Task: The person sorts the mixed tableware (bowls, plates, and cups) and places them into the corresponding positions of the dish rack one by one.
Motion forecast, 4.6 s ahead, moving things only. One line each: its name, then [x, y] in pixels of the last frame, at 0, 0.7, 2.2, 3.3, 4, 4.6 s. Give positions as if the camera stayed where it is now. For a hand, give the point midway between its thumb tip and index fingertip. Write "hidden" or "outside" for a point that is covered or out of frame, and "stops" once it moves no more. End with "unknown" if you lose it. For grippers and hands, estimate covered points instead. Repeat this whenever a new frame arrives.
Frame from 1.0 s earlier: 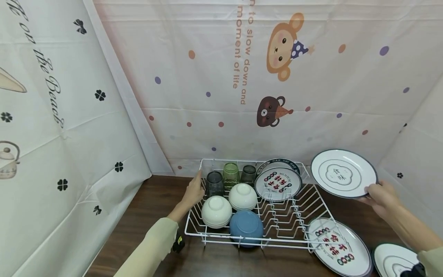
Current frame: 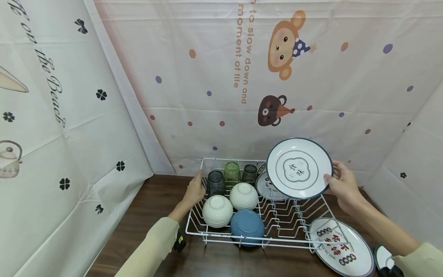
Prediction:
white dark-rimmed plate with black flower outline: [304, 172] [283, 177] [265, 163] [283, 180] [284, 188] [281, 195]
left hand: [202, 178] [217, 159] [244, 160] [269, 170] [273, 178] [271, 183]

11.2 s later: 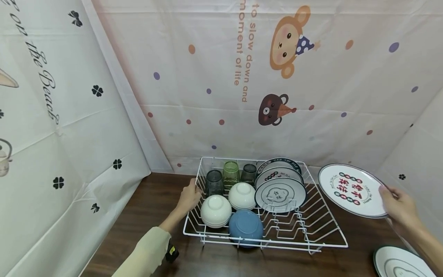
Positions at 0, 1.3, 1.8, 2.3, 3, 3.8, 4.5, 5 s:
white plate with red characters: [354, 190] [312, 183] [310, 184] [303, 189] [298, 191] [289, 195] [279, 187] [273, 176]
left hand: [198, 187] [199, 186] [199, 187] [198, 186] [230, 173] [263, 190] [256, 184] [253, 172]
right hand: [391, 187] [345, 184] [345, 188] [338, 189] [332, 191] [323, 193] [311, 181] [328, 168]

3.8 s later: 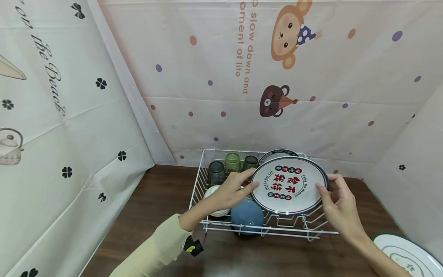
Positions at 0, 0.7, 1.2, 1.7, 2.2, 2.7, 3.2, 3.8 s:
white plate with red characters: [289, 185] [279, 177] [273, 166] [282, 170] [284, 175] [284, 181] [285, 185] [282, 190]
left hand: [263, 180] [256, 174] [253, 162] [267, 163] [270, 167] [272, 172] [275, 177] [273, 178]
right hand: [321, 183] [310, 171] [328, 160] [317, 175] stops

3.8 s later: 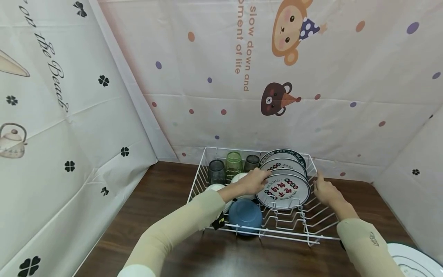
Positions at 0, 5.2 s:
white plate with red characters: [282, 192] [267, 192]
left hand: [273, 179] [200, 172]

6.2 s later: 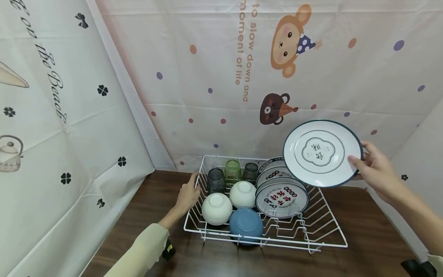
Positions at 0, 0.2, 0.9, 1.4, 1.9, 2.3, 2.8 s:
white dark-rimmed plate with black flower outline: [321, 153] [312, 167] [300, 192] [280, 189] [275, 186] [272, 185] hidden
left hand: [199, 180] [199, 180] [203, 177] [240, 176] [251, 179] [249, 177] unknown
right hand: [355, 151] [343, 158] [328, 178] [307, 175] [301, 176] [296, 177] unknown

